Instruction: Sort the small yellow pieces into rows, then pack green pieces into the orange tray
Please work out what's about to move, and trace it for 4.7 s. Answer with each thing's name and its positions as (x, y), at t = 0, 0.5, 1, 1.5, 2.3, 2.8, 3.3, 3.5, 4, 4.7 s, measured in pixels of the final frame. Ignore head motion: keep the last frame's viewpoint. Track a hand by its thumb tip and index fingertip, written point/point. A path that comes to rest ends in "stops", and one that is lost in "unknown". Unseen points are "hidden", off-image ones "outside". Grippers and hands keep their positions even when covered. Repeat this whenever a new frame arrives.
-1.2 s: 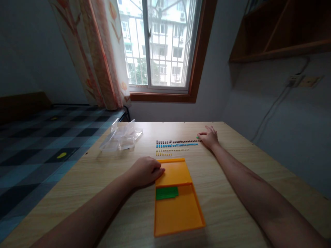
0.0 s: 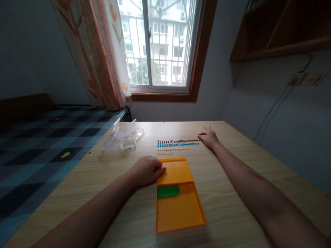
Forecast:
small green piece: hidden (200, 134) (187, 171) (182, 191) (180, 188) stops
right hand: (199, 136)/(198, 136) (201, 133)/(200, 133) (190, 171)/(189, 172) (187, 190)/(184, 194) (189, 187)/(181, 192) (191, 186)/(180, 191) (191, 184)/(181, 190) (195, 174)/(186, 179) (210, 143)/(205, 137) (202, 132)/(202, 133)

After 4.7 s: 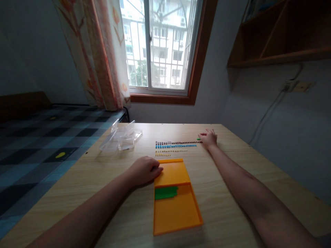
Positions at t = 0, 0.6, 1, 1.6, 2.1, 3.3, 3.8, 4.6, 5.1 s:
small green piece: (198, 139) hidden hidden hidden hidden (184, 189) (187, 200) (186, 198) (186, 197)
right hand: (199, 135)/(200, 135) (197, 138)/(197, 138) (197, 137)/(197, 139) (196, 139)/(196, 139) (196, 138)/(196, 139) (188, 187)/(187, 190) (187, 194)/(183, 196) (194, 198)/(189, 202) (193, 198)/(189, 203)

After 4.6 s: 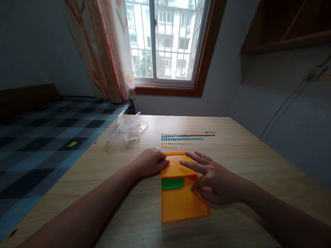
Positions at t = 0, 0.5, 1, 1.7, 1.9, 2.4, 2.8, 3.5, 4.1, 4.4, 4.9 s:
small green piece: (191, 189) (191, 188) (189, 185) (187, 179) (187, 179) stops
right hand: (200, 189)/(195, 192) (199, 190)/(194, 193) (198, 186)/(190, 189) (195, 181)/(189, 182) (194, 182)/(188, 183) (192, 181)/(188, 183) (192, 184)/(187, 186) (192, 183)/(186, 186) (192, 181)/(185, 183) (209, 147)/(204, 146) (217, 134)/(213, 130)

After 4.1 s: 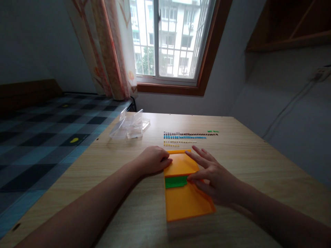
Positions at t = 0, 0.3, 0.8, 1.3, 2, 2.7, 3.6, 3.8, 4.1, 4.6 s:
small green piece: (208, 132) (208, 132) (208, 132) (208, 132) (208, 132) hidden (209, 115) (203, 139) (190, 183) (189, 182)
right hand: (195, 179)/(188, 182) (213, 146)/(207, 145) (219, 133)/(216, 129) (211, 125)/(210, 126) (207, 128)/(205, 130) (205, 131)/(205, 131) (210, 117)/(208, 116) (206, 140)/(203, 140) (196, 183)/(193, 185) (193, 185)/(191, 185)

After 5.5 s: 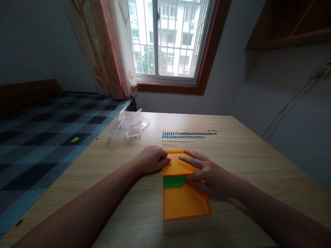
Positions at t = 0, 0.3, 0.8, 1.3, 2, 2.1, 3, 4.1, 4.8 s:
right hand: (192, 182)/(186, 185) (192, 182)/(186, 185) (191, 180)/(187, 184) (189, 178)/(187, 180) (193, 182)/(188, 184) (192, 183)/(188, 185) (193, 179)/(189, 183) (216, 130)/(213, 128) unknown

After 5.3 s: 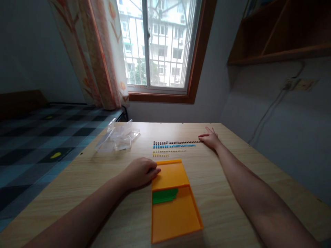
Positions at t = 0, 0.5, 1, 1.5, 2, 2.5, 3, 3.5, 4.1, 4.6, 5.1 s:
small green piece: (201, 139) (203, 139) (205, 138) (212, 151) (212, 153) (174, 203) (173, 207) (173, 205) (172, 203) (171, 205) (168, 206)
right hand: (200, 138)/(200, 137) (201, 137)/(201, 137) (205, 138)/(206, 137) (214, 152)/(212, 150) (212, 153)/(211, 153) (180, 202)/(177, 205) (184, 201)/(179, 204) (184, 203)/(178, 206) (183, 203)/(176, 206) (183, 206)/(176, 209) (180, 209)/(172, 210)

